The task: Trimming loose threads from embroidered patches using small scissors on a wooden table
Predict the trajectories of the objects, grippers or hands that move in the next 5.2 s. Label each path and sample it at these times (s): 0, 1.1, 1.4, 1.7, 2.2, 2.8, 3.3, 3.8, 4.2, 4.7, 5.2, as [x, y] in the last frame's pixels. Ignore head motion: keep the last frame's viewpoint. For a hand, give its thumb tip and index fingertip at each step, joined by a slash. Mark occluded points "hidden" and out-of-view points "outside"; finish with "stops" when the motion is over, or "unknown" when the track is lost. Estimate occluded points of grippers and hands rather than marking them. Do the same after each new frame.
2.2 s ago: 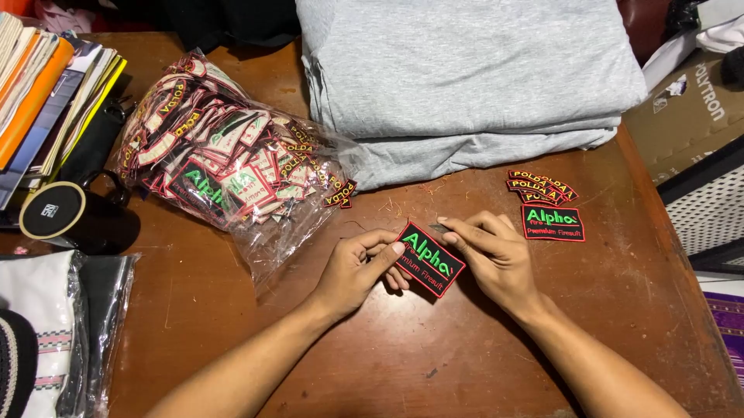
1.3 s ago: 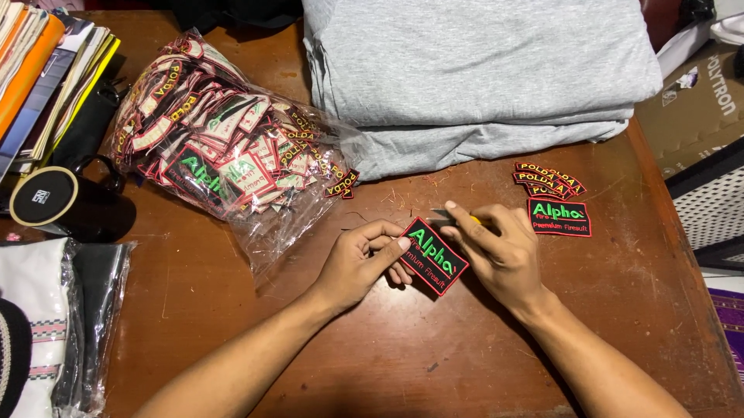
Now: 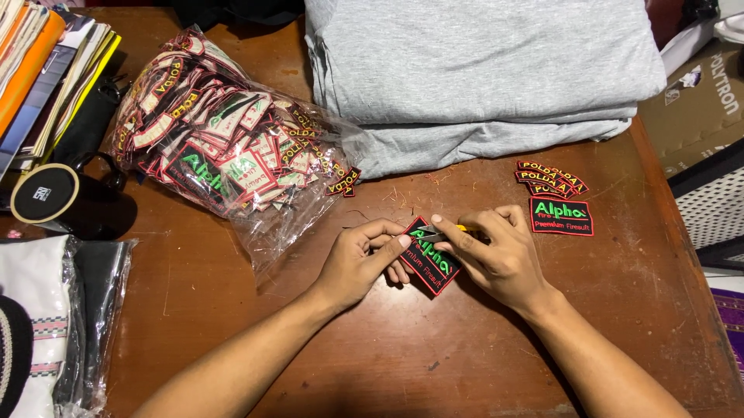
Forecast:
black Alpha patch with red border: [427, 257] [425, 267] [424, 269] [426, 270] [427, 264] [427, 240] [413, 237] [421, 233] [418, 247] [416, 253] [406, 222]
yellow-handled thread snips: [455, 230] [451, 235] [451, 237] [452, 239] [449, 246] [468, 223] [448, 245] [473, 237] [468, 238] [460, 237] [449, 232]
left hand: [408, 242]/[415, 240] [406, 242]/[415, 247] [405, 243]/[415, 247] [405, 243]/[416, 247] [404, 240]/[414, 241] [405, 237]/[409, 231] [393, 225]/[398, 217] [400, 231]/[393, 211] [407, 232]/[409, 215] [408, 245]/[411, 236] [394, 225]/[404, 219]
right hand: [443, 243]/[434, 222] [440, 250]/[431, 230] [441, 249]/[430, 233] [442, 249]/[430, 234] [441, 255]/[428, 243] [452, 233]/[455, 204] [441, 253]/[444, 234] [446, 239]/[445, 234] [445, 240]/[447, 245] [443, 249]/[447, 215] [437, 245]/[425, 225]

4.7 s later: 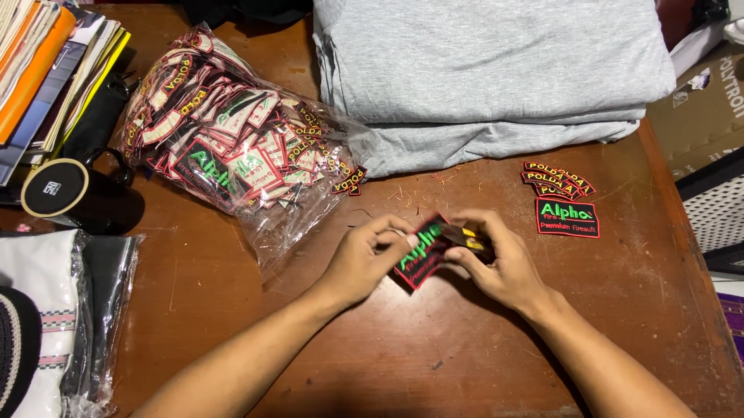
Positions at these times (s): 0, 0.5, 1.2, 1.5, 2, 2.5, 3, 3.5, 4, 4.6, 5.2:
black Alpha patch with red border: [422, 252] [413, 221] [415, 224] [416, 224] [417, 227] [417, 226] [417, 227] [415, 235] [412, 229] [407, 220] [412, 224]
yellow-handled thread snips: [466, 237] [456, 232] [453, 232] [456, 233] [454, 234] [455, 235] [454, 235] [452, 244] [460, 231] [455, 229] [453, 229]
left hand: [414, 244]/[417, 235] [401, 224]/[410, 218] [411, 220]/[422, 222] [412, 221]/[423, 222] [411, 220]/[422, 223] [405, 224]/[416, 226] [405, 225]/[415, 228] [404, 223]/[415, 221] [397, 221]/[400, 221] [404, 230]/[397, 210] [418, 245]/[406, 213]
right hand: [449, 248]/[454, 215] [443, 245]/[431, 224] [446, 245]/[433, 225] [451, 245]/[431, 227] [459, 242]/[433, 231] [463, 244]/[433, 233] [462, 244]/[433, 233] [459, 255]/[429, 243] [459, 238]/[435, 228] stops

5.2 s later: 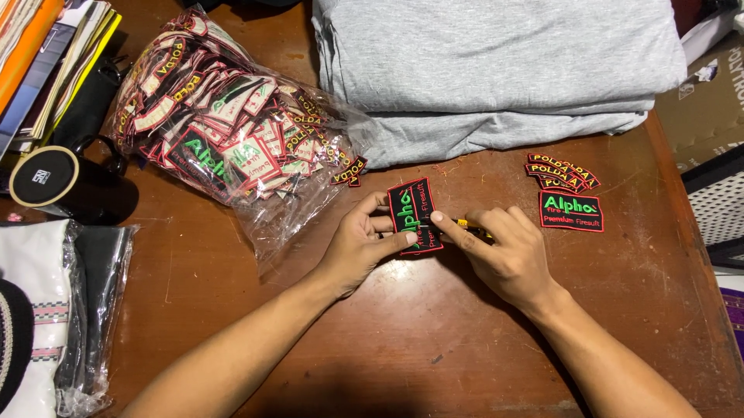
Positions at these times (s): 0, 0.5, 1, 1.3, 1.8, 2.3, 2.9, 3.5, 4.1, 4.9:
black Alpha patch with red border: [414, 217] [415, 218] [416, 219] [416, 220] [415, 223] [415, 220] [424, 230] [420, 224] [421, 227] [421, 230]
yellow-handled thread snips: [457, 223] [456, 226] [456, 229] [457, 227] [471, 219] [477, 216] [473, 222] [465, 225] [463, 230] [461, 233]
left hand: [420, 239]/[409, 206] [420, 237]/[409, 207] [419, 238]/[408, 208] [404, 218]/[408, 209] [404, 217]/[410, 209] [404, 219]/[403, 206] [415, 229]/[411, 217] stops
right hand: [457, 232]/[436, 220] [458, 236]/[433, 225] [460, 235]/[433, 226] [459, 234]/[433, 225] [461, 233]/[449, 215] [462, 227]/[456, 205] [460, 229]/[454, 211] [465, 229]/[443, 221] [453, 241]/[441, 225] [451, 245]/[440, 229]

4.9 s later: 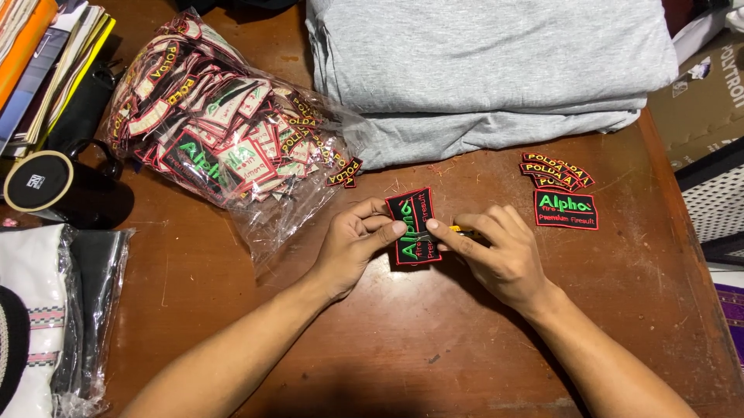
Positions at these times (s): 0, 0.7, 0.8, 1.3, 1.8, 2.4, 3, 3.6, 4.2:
black Alpha patch with red border: [414, 228] [405, 215] [398, 209] [402, 222] [414, 239] [416, 248] [417, 252] [417, 248] [413, 241]
yellow-handled thread snips: [453, 230] [452, 233] [466, 221] [470, 212] [455, 221] [453, 223] [449, 236] stops
left hand: [405, 224]/[404, 212] [395, 212]/[394, 202] [388, 206]/[385, 198] [391, 208]/[394, 206] [404, 230]/[404, 214] [414, 234]/[418, 215] [415, 234]/[420, 216] [414, 238]/[423, 220] [409, 241]/[419, 226]
right hand: [443, 242]/[433, 226] [444, 248]/[433, 230] [453, 235]/[444, 213] [459, 217]/[453, 192] [449, 231]/[444, 208] [448, 231]/[440, 205] [446, 242]/[438, 220] [442, 236]/[436, 209] [448, 237]/[441, 218]

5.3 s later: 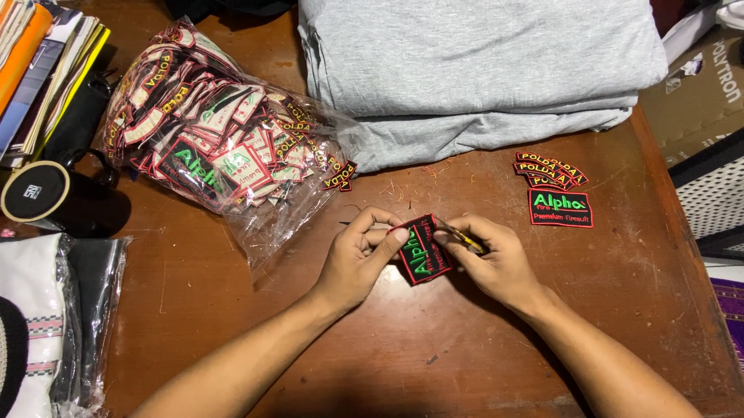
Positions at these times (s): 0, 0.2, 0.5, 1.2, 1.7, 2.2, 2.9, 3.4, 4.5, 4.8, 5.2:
black Alpha patch with red border: [422, 250] [430, 239] [425, 237] [423, 236] [427, 239] [429, 241] [429, 242] [430, 243] [432, 230] [429, 242] [426, 247]
yellow-handled thread snips: [464, 238] [469, 229] [462, 226] [447, 228] [443, 231] [442, 233] [442, 234] [443, 235] [473, 230] [465, 236] [455, 240]
left hand: [404, 235]/[403, 227] [408, 235]/[409, 230] [396, 223]/[400, 221] [403, 228]/[407, 223] [405, 231]/[410, 226] [405, 234]/[413, 229] [407, 236]/[412, 230] [408, 236]/[413, 229] [385, 214]/[398, 212] [402, 227]/[406, 227] [407, 232]/[412, 224]
right hand: [440, 239]/[438, 236] [448, 227]/[448, 225] [448, 230]/[449, 201] [436, 237]/[432, 211] [435, 240]/[427, 218] [435, 241]/[428, 222] [434, 240]/[427, 223] [435, 241]/[427, 226] [445, 233]/[449, 224] [438, 241]/[438, 225] [433, 246]/[435, 226]

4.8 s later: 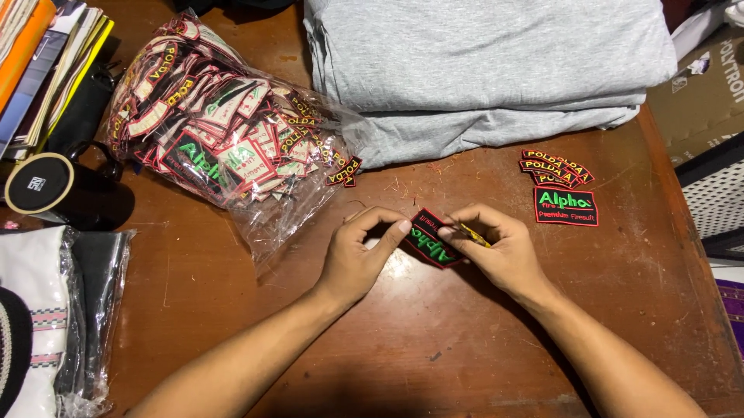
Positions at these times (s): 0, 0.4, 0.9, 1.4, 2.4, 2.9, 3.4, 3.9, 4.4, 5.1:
yellow-handled thread snips: [470, 233] [460, 238] [448, 231] [447, 229] [455, 224] [454, 225] [452, 228] [448, 240] [456, 219] [448, 225]
right hand: [443, 238]/[443, 223] [437, 243]/[439, 224] [441, 238]/[434, 211] [442, 236]/[432, 212] [449, 232]/[437, 216] [446, 235]/[435, 214] [451, 234]/[435, 220] [436, 257]/[423, 242] [446, 230]/[441, 207] [441, 237]/[432, 217]

